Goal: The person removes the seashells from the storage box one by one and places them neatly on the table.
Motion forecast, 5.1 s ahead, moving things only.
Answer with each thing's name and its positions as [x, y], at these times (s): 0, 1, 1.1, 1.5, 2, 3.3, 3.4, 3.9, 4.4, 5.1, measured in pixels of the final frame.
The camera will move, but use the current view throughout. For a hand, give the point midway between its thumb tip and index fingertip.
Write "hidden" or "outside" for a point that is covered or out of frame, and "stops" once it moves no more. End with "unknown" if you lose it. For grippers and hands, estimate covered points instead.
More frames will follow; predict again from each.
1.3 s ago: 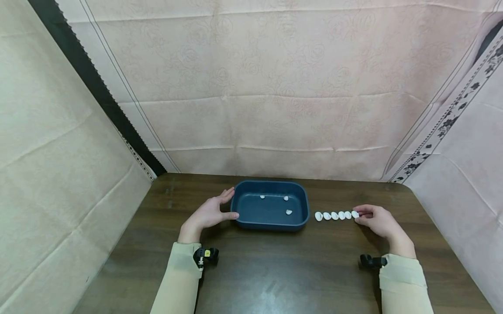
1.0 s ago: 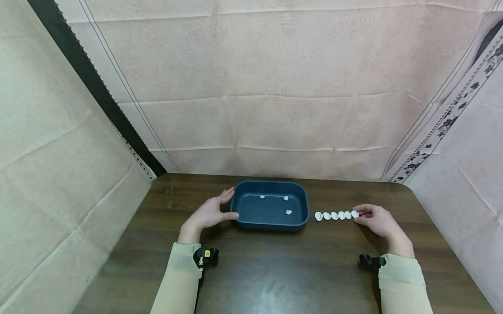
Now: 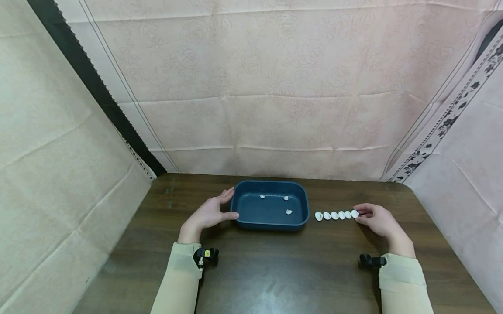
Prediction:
small white seashell: [288, 212] [288, 212] [288, 212] [288, 212] hidden [284, 210] [283, 210] [280, 210] stops
right hand: [353, 215] [339, 198] [329, 197] [295, 203] [274, 200] [279, 205] [278, 207] [276, 210] stops

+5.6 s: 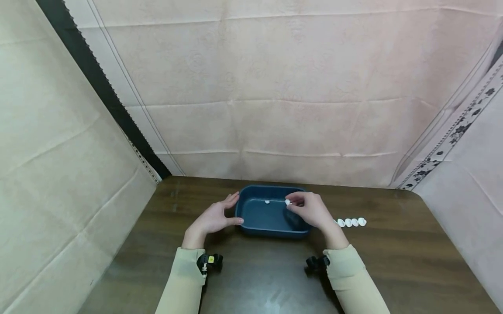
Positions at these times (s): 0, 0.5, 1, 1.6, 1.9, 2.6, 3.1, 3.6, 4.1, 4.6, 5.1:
small white seashell: [288, 202] [321, 204] [359, 210] [371, 220] stops
right hand: [285, 203] [319, 205] [356, 211] [369, 222] [368, 223] [367, 223] [367, 223] [370, 221] [341, 204] [292, 206] [280, 197]

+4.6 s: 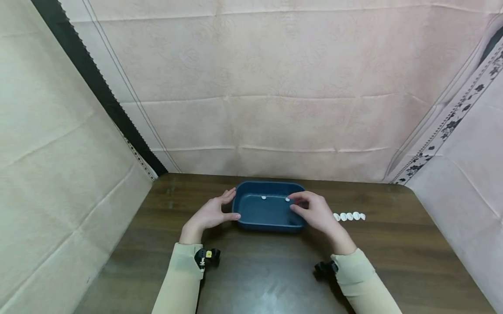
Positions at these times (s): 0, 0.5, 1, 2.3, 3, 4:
small white seashell: [287, 199] hidden hidden [273, 204] [272, 204] [329, 198]
right hand: [288, 202] [276, 193] [276, 193] [269, 205] [268, 203] [327, 198]

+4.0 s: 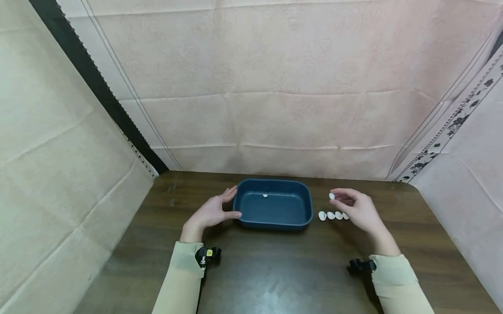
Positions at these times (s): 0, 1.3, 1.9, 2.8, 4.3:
small white seashell: [332, 196] [371, 213] stops
right hand: [329, 196] [368, 215] [369, 215] [355, 197] [265, 201]

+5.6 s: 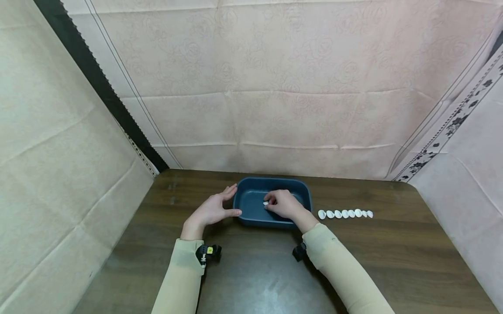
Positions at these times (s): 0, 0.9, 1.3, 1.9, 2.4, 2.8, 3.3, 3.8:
tiny white seashell: [266, 203] [265, 201] [275, 189] [333, 200] [380, 212] [379, 215] stops
right hand: [262, 204] [264, 202] [272, 189] [331, 199] [376, 211] [376, 213] stops

